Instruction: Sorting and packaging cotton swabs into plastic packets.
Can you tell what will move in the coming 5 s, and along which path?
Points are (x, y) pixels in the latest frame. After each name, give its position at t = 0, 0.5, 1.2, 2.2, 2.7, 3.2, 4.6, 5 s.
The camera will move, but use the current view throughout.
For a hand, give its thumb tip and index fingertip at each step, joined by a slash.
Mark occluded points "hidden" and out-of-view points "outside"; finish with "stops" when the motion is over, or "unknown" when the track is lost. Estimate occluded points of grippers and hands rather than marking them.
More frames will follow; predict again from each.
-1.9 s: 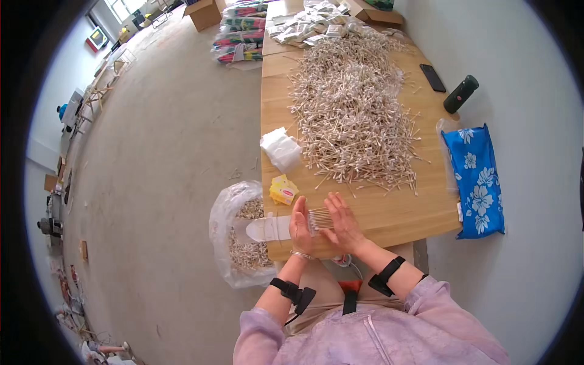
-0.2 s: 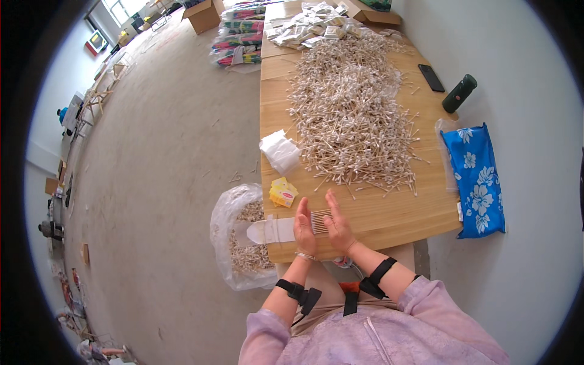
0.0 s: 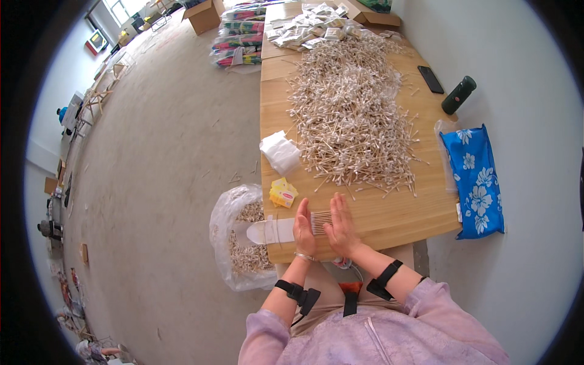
left hand: (296, 215)/(301, 201) (310, 217)/(305, 203) (329, 251)/(323, 230) (331, 250)/(321, 225) (332, 246)/(320, 222) (332, 242)/(318, 220) (318, 235)/(315, 209) (319, 233)/(315, 215)
right hand: (325, 225)/(333, 198) (317, 247)/(328, 211) (324, 243)/(328, 209) unknown

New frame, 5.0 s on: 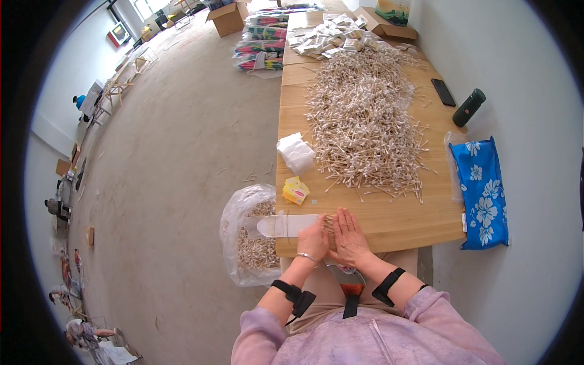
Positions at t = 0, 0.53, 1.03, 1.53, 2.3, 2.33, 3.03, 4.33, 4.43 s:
bunch of cotton swabs: (330, 224) (323, 227) (306, 227) (306, 227) (304, 228) (303, 229) (304, 227) (284, 228) (283, 228)
left hand: (326, 233)/(323, 216) (312, 221)/(309, 210) (291, 220)/(292, 209) (289, 219)/(292, 208) (292, 221)/(296, 210) (293, 220)/(297, 210) unknown
right hand: (325, 249)/(338, 215) (319, 248)/(330, 217) (301, 247)/(312, 217) (302, 246)/(312, 217) (299, 247)/(310, 218) (299, 246)/(311, 218) (299, 243)/(311, 216) (282, 246)/(294, 217) (280, 246)/(291, 217)

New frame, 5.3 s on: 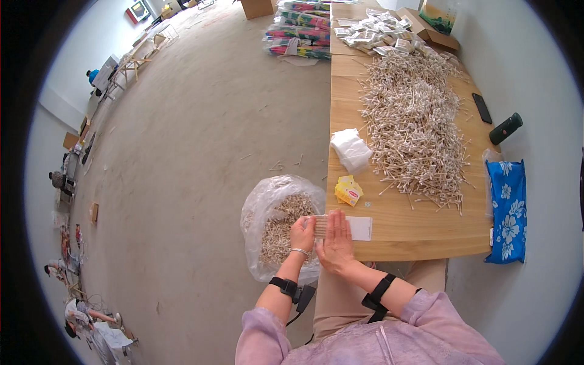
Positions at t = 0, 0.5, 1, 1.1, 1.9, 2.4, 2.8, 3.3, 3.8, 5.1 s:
yellow paper label: (351, 193) (351, 193) (355, 194) (356, 197) (326, 224) (324, 225) stops
left hand: (314, 216)/(315, 219) (312, 216)/(313, 219) (314, 215)/(314, 219) (313, 216)/(314, 219) (315, 214)/(315, 218) (314, 214)/(316, 219) (311, 215)/(311, 218) (363, 223)/(366, 203) (395, 215)/(400, 204) (376, 226)/(370, 202)
right hand: (317, 245)/(332, 214) (330, 235)/(345, 208) (357, 196)/(361, 191) (359, 198)/(363, 198) (329, 221)/(333, 226) (327, 225)/(334, 227) (400, 202)/(414, 190) (415, 206)/(427, 194) (435, 216)/(443, 203) (393, 226)/(393, 205)

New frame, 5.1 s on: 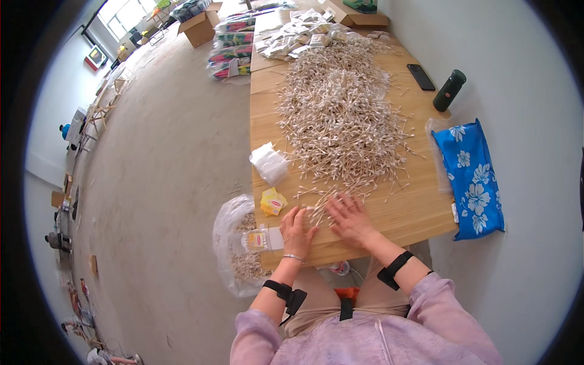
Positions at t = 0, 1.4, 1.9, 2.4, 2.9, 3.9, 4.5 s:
bunch of cotton swabs: (318, 212) (316, 219) (323, 230) (322, 230) (330, 224) (319, 221) (322, 222)
left hand: (316, 229)/(302, 209) (318, 227)/(317, 222) (312, 203)/(311, 194) (314, 217)/(312, 215) (325, 235)/(322, 221) (316, 228)/(300, 208) (308, 225)/(300, 206)
right hand: (333, 226)/(326, 206) (348, 205)/(346, 203) (338, 229)/(330, 224) (336, 232)/(330, 226) (351, 214)/(344, 206) (325, 210)/(326, 209) (328, 208)/(328, 207)

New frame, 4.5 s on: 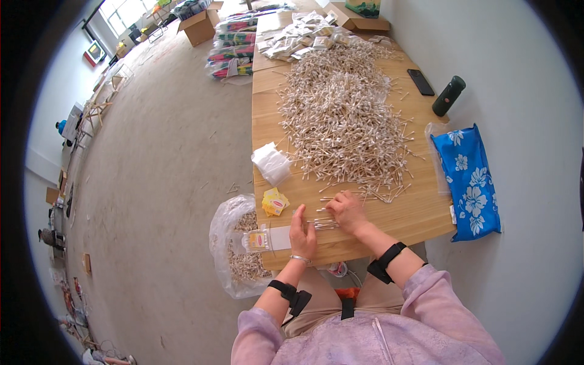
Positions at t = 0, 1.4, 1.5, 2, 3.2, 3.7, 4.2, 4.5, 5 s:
left hand: (310, 225)/(302, 206) (313, 211)/(314, 212) (313, 212)/(314, 213) (322, 227)/(323, 228) (308, 222)/(303, 207) (311, 220)/(306, 205) (326, 232)/(319, 211) (310, 221)/(301, 205) (300, 217)/(299, 205)
right hand: (330, 209)/(330, 208) (324, 224)/(327, 222) (324, 226)/(327, 224) (328, 237)/(327, 239) (317, 242)/(327, 208) (316, 241)/(325, 208) (339, 209)/(334, 201) (332, 223)/(325, 213) (322, 243)/(324, 216)

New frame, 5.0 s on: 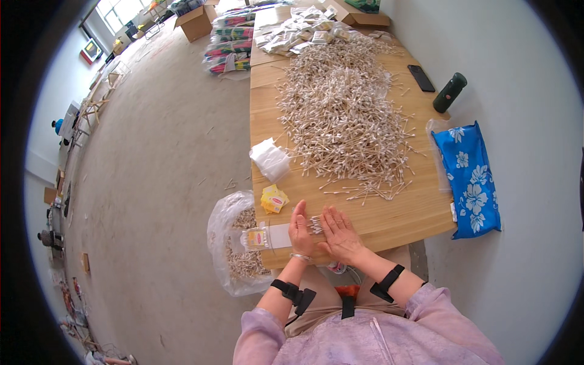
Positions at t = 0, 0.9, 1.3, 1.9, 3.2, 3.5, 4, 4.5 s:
right hand: (322, 240)/(324, 213) (335, 213)/(336, 194) (326, 216)/(325, 199) (344, 189)/(343, 188) (330, 215)/(335, 198) (323, 235)/(329, 204) (328, 220)/(335, 198) (322, 232)/(331, 204)

